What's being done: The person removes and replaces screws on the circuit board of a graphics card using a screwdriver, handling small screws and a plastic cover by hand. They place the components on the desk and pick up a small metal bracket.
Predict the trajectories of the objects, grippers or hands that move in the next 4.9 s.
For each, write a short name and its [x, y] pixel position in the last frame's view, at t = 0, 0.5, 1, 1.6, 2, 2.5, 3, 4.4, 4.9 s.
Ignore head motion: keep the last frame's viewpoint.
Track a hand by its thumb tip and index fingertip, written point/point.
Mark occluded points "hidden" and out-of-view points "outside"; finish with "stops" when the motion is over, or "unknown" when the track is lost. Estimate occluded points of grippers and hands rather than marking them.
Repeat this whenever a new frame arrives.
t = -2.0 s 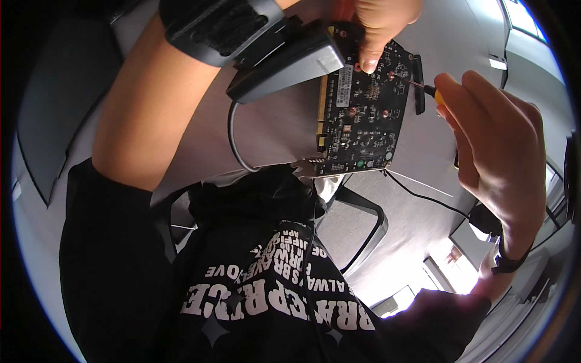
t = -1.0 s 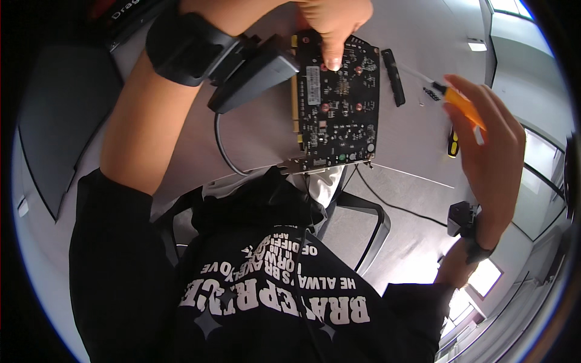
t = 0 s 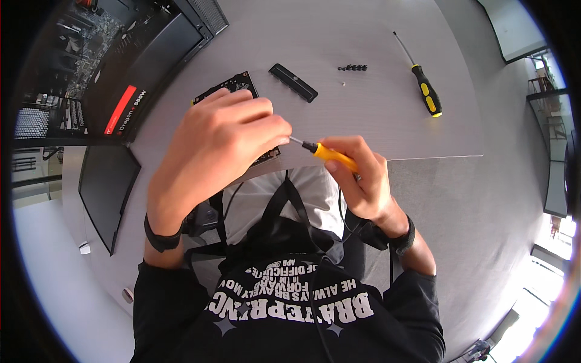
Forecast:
small yellow-handled screwdriver: [320, 151] [384, 101] [377, 104] [338, 141] [312, 161] [305, 183] [313, 179] [330, 123] [324, 122]
tiny silver screw: [343, 83] hidden hidden hidden [230, 168] [236, 178] [244, 179] hidden [220, 113]
left hand: [276, 136]/[278, 125] [344, 84]/[343, 70] [340, 79]/[336, 79] [201, 138]/[200, 135] [221, 176]/[201, 163] [229, 186]/[207, 177] [234, 187]/[214, 180] [208, 119]/[207, 110] [210, 119]/[209, 109]
right hand: [330, 157]/[328, 138] [392, 110]/[387, 100] [384, 113]/[380, 102] [349, 153]/[342, 132] [331, 185]/[328, 133] [318, 205]/[326, 159] [328, 181]/[327, 158] [343, 110]/[336, 116] [338, 109]/[333, 115]

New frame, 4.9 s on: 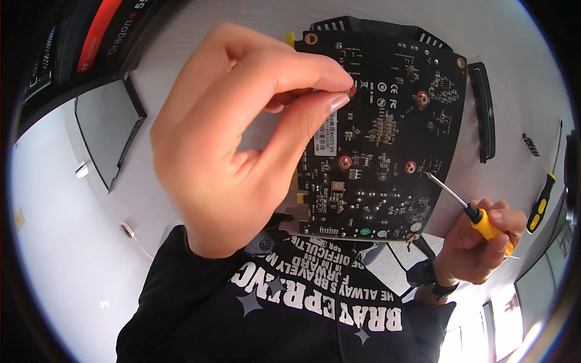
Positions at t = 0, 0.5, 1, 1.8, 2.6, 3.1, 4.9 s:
small yellow-handled screwdriver: [480, 221] [476, 220] [475, 214] [474, 220] [522, 260] [496, 202] [433, 171]
left hand: [315, 90]/[328, 74] [319, 91]/[342, 72] [342, 94]/[350, 80] [322, 108]/[344, 82] [327, 130]/[333, 75] [348, 143]/[353, 87] [334, 145]/[351, 92]
right hand: [506, 247]/[492, 218] [496, 249]/[490, 215] [499, 245]/[487, 211] [493, 248]/[487, 209] unknown

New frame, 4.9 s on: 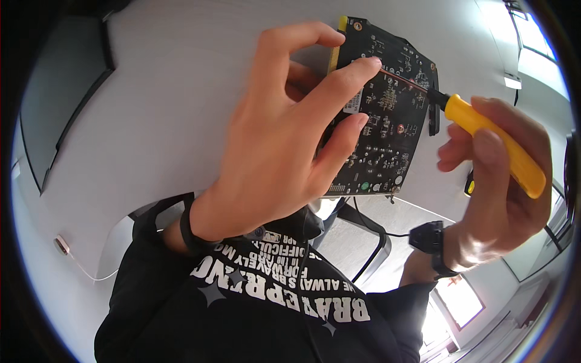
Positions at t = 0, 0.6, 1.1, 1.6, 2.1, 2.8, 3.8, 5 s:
small yellow-handled screwdriver: [453, 107] [449, 91] [449, 83] [445, 72] [494, 78] [457, 76] [463, 92] [453, 66]
left hand: [342, 110]/[375, 68] [360, 109]/[382, 64] [361, 108]/[385, 64] [363, 109]/[378, 46] [447, 103]/[434, 49] [433, 78]/[423, 44] [447, 109]/[441, 64] [441, 72]/[443, 36]
right hand: [489, 136]/[481, 92] [479, 107]/[474, 79] [459, 87]/[467, 66] [475, 75]/[478, 60] [486, 81]/[481, 119] [532, 136]/[517, 100] [515, 147]/[516, 133] [490, 73]/[500, 75]

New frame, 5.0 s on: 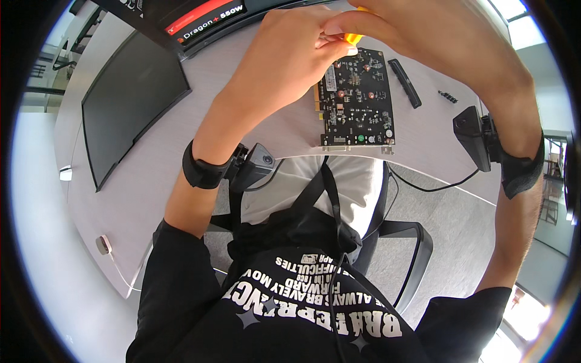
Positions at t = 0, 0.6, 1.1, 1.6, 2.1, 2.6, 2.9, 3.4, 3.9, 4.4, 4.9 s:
small yellow-handled screwdriver: [352, 37] [353, 35] [360, 34] [355, 43] [352, 35] [358, 42] [353, 36] [353, 35] [358, 47] [363, 52] [361, 47]
left hand: [352, 45]/[348, 28] [356, 41]/[355, 9] [362, 46]/[358, 37] [359, 51]/[361, 35] [359, 48]/[354, 31] [369, 49]/[373, 11] [362, 52]/[362, 34] [363, 44]/[356, 35] [331, 90]/[318, 36] [345, 112]/[316, 50] [345, 115]/[318, 53]
right hand: [354, 24]/[380, 22] [345, 22]/[373, 4] [373, 23]/[371, 12] [354, 39]/[383, 36] [365, 22]/[371, 5] [372, 27]/[391, 4] [371, 19]/[375, 6] [370, 9]/[370, 3] [366, 34]/[360, 17] [378, 52]/[378, 44] [361, 41]/[374, 39]

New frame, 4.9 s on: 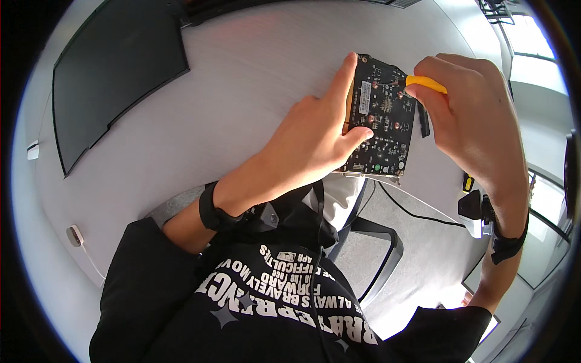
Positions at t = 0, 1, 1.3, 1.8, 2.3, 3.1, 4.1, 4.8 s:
small yellow-handled screwdriver: [411, 82] [417, 90] [416, 91] [408, 96] [408, 96] [410, 93] [400, 93] [401, 96]
left hand: [361, 132]/[349, 58] [364, 140]/[353, 63] [363, 143]/[350, 65] [367, 146]/[348, 66] [367, 150]/[350, 67] [367, 152]/[351, 69] [365, 144]/[352, 65] [363, 148]/[350, 67]
right hand: [415, 77]/[426, 78] [431, 92]/[416, 70] [434, 98]/[421, 77] [435, 113]/[412, 88] [425, 112]/[413, 91] [416, 107]/[408, 88] [415, 92]/[407, 79] [419, 106]/[410, 89]

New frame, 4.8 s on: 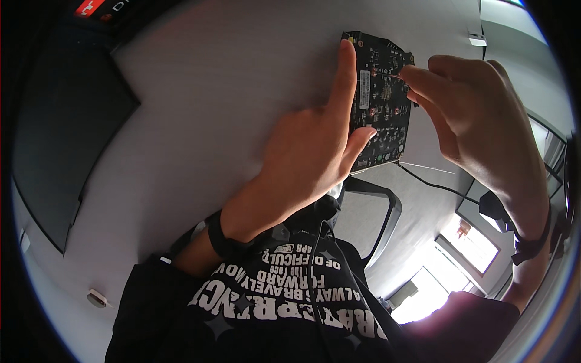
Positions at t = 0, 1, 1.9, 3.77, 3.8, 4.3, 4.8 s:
black graphics card: [379, 103] [379, 103] [379, 103] [431, 98] [427, 83] [476, 118] [486, 140]
small yellow-handled screwdriver: [404, 79] [438, 77] [420, 62] hidden hidden hidden [440, 68]
left hand: [362, 132]/[341, 46] [356, 119]/[326, 44] [326, 91]/[299, 36] [468, 44]/[454, 26] [483, 29]/[461, 12] unknown
right hand: [423, 90]/[415, 73] [439, 80]/[431, 70] [422, 85]/[426, 63] [478, 99]/[458, 94] [482, 104]/[463, 98] [490, 146]/[484, 141] [482, 172]/[481, 163]

